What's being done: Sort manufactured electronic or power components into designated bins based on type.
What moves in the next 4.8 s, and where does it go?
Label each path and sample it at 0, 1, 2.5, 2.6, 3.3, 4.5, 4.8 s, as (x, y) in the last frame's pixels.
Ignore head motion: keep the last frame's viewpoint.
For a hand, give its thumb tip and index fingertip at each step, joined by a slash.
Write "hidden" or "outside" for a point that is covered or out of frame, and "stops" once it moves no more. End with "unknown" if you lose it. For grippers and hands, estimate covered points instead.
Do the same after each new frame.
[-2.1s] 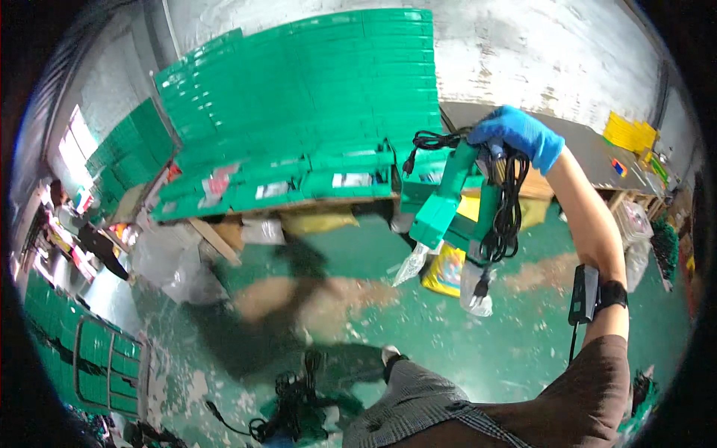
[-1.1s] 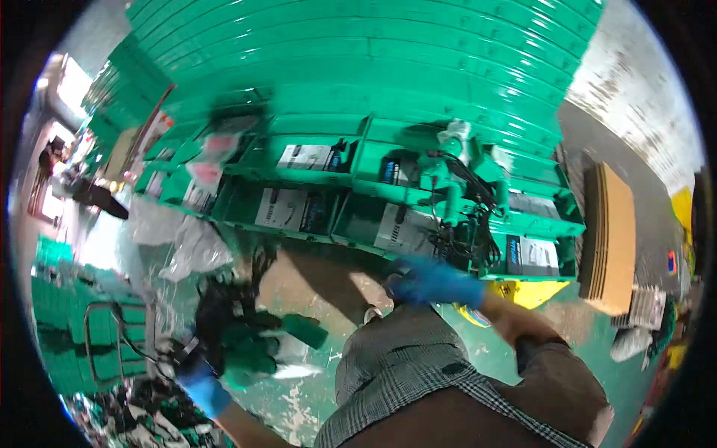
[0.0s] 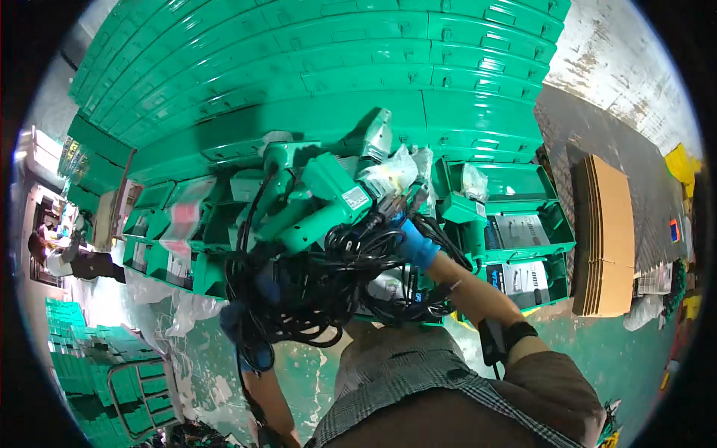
green power tool with metal head: hidden hidden hidden hidden hidden (234, 182) (308, 173)
clear plastic bag: hidden hidden (203, 217) (202, 221) (189, 214) (192, 207) (193, 215)
left hand: (260, 299)/(259, 288) (269, 348)/(271, 340) (178, 246)/(179, 240) (175, 242)/(177, 239) (167, 239)/(171, 236) (168, 214)/(167, 195) (169, 247)/(164, 227)
right hand: (371, 238)/(367, 234) (306, 186)/(333, 174) (190, 242)/(209, 227) (192, 250)/(212, 237) (172, 240)/(182, 235) (212, 224)/(211, 211) (340, 186)/(351, 180)

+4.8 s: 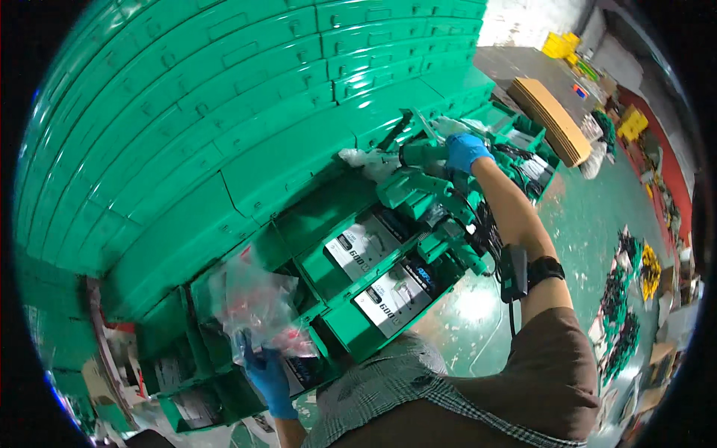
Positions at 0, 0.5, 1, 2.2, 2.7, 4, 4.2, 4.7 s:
green power tool with metal head: (423, 153) (347, 148) (221, 350) (291, 306) (291, 306) (299, 317) (307, 319) (302, 324)
bubble wrap sleeve with rubber band: (358, 159) (299, 155) (275, 176) (265, 223) (261, 226) (259, 231) (281, 231) (250, 234)
clear plastic bag: (255, 300) (235, 300) (223, 297) (237, 280) (232, 286) stops
left hand: (273, 350)/(243, 331) (230, 319)/(210, 305) (184, 327)/(198, 312) (225, 288)/(217, 282) (274, 251)/(275, 242) (272, 254)/(269, 248) (284, 269)/(281, 264) (265, 275)/(265, 267)
right hand: (449, 154)/(450, 148) (469, 190)/(471, 127) (276, 407)/(261, 372) (289, 224)/(280, 207) (288, 232)/(274, 212) (295, 252)/(290, 230) (311, 268)/(302, 248) (287, 255)/(282, 251)

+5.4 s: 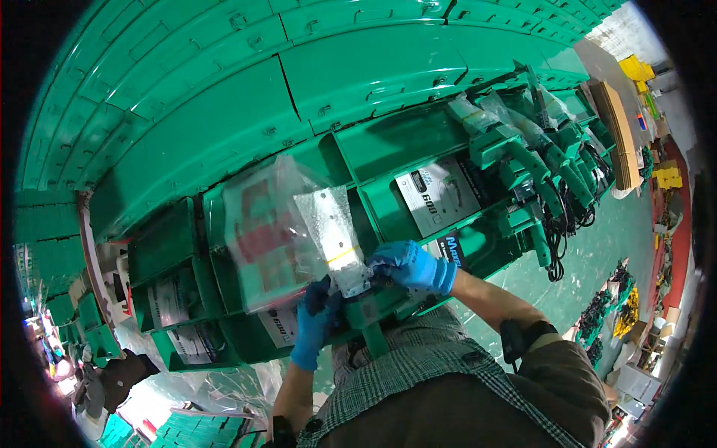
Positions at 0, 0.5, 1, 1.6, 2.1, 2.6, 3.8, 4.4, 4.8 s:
green power tool with metal head: (358, 300) (379, 260) (399, 255) (370, 291) (363, 295) (350, 279) (337, 297) (302, 389) (325, 420)
bubble wrap sleeve with rubber band: (334, 233) (375, 210) (379, 212) (291, 224) (240, 230) (237, 232) (247, 278) (228, 404) (277, 439)
clear plastic bag: (274, 224) (288, 230) (283, 232) (267, 278) (282, 305) (281, 273) (243, 280) (244, 439) outside
left hand: (335, 293)/(328, 281) (310, 278)/(298, 268) (241, 238)/(240, 213) (331, 295)/(306, 261) (342, 308)/(326, 284) (318, 292)/(308, 263) (262, 340)/(231, 313) (329, 439)/outside outside
right hand: (380, 270)/(370, 263) (433, 279)/(433, 274) (397, 324)/(393, 315) (408, 375)/(396, 338) (409, 357)/(433, 261) (426, 298)/(398, 271) (407, 371)/(387, 349) (387, 406)/(361, 400) (382, 440)/(353, 427)

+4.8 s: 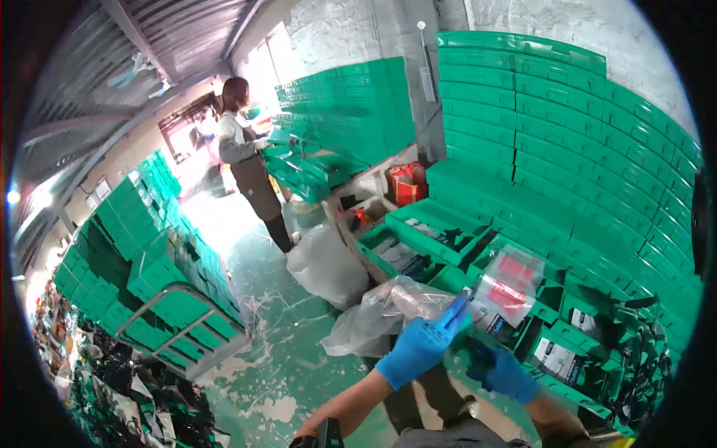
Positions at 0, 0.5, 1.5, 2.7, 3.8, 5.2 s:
green power tool with metal head: (457, 330) (490, 317) (520, 284) (431, 228) (433, 237) (440, 230)
bubble wrap sleeve with rubber band: (417, 300) (447, 284) (512, 254) (458, 240) (459, 249) (458, 236)
clear plastic bag: (398, 308) (471, 308) (516, 295) (436, 230) (440, 241) (444, 231)
left hand: (442, 335)/(469, 311) (476, 384)/(491, 370) (512, 298)/(515, 293) (408, 228)/(430, 215) (418, 229)/(434, 221) (516, 279)/(518, 279)
right hand: (470, 374)/(474, 343) (505, 360)/(500, 347) (511, 368)/(521, 343) (441, 239)/(440, 232) (433, 245)/(436, 240) (532, 299)/(544, 300)

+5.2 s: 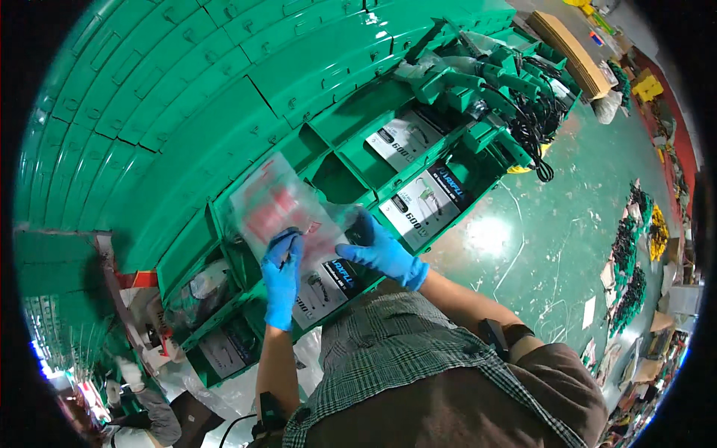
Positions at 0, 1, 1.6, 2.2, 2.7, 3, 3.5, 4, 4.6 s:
green power tool with metal head: (439, 84) (439, 84) (447, 85) (566, 70) (417, 224) (402, 234) (347, 283) (341, 352) (325, 424)
clear plastic bag: (303, 222) (343, 167) (321, 153) (322, 155) (399, 134) (328, 169) (204, 285) (259, 424) outside
left hand: (299, 243)/(298, 236) (328, 173)/(318, 175) (348, 197)/(307, 186) (351, 174)/(298, 161) (362, 192)/(337, 170) (341, 217)/(302, 200) (221, 339)/(198, 330) (291, 437)/(254, 437) (302, 438)/outside
right hand: (345, 247)/(348, 208) (397, 149)/(396, 119) (458, 87)/(456, 85) (619, 130)/(604, 143) (453, 272)/(432, 241) (415, 245)/(401, 229) (441, 298)/(411, 289) (419, 335)/(388, 320) (391, 416)/(362, 401)

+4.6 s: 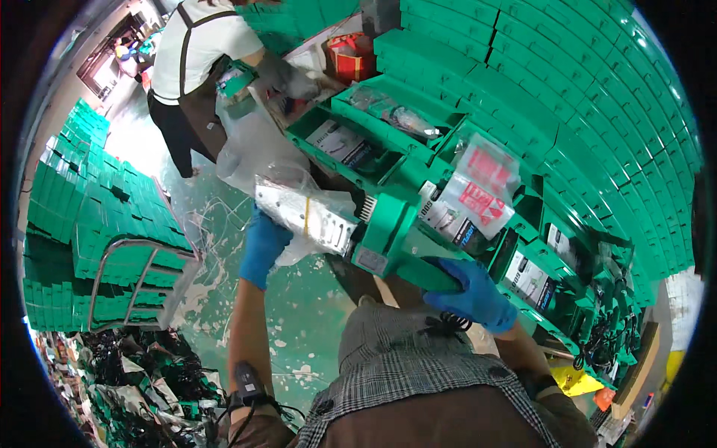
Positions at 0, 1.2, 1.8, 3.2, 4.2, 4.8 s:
green power tool with metal head: (373, 237) (393, 169) (411, 162) (322, 140) (348, 130) (350, 135)
clear plastic bag: (269, 179) (351, 133) (400, 172) (328, 153) (359, 148) (362, 152)
left hand: (290, 225)/(272, 186) (371, 178)/(403, 133) (357, 171)/(349, 156) (293, 172)/(305, 166) (336, 142)/(345, 145) (344, 133)/(354, 131)
right hand: (428, 298)/(427, 267) (410, 236)/(418, 200) (429, 239)/(424, 218) (321, 220)/(312, 220) (354, 165)/(357, 155) (352, 171)/(352, 163)

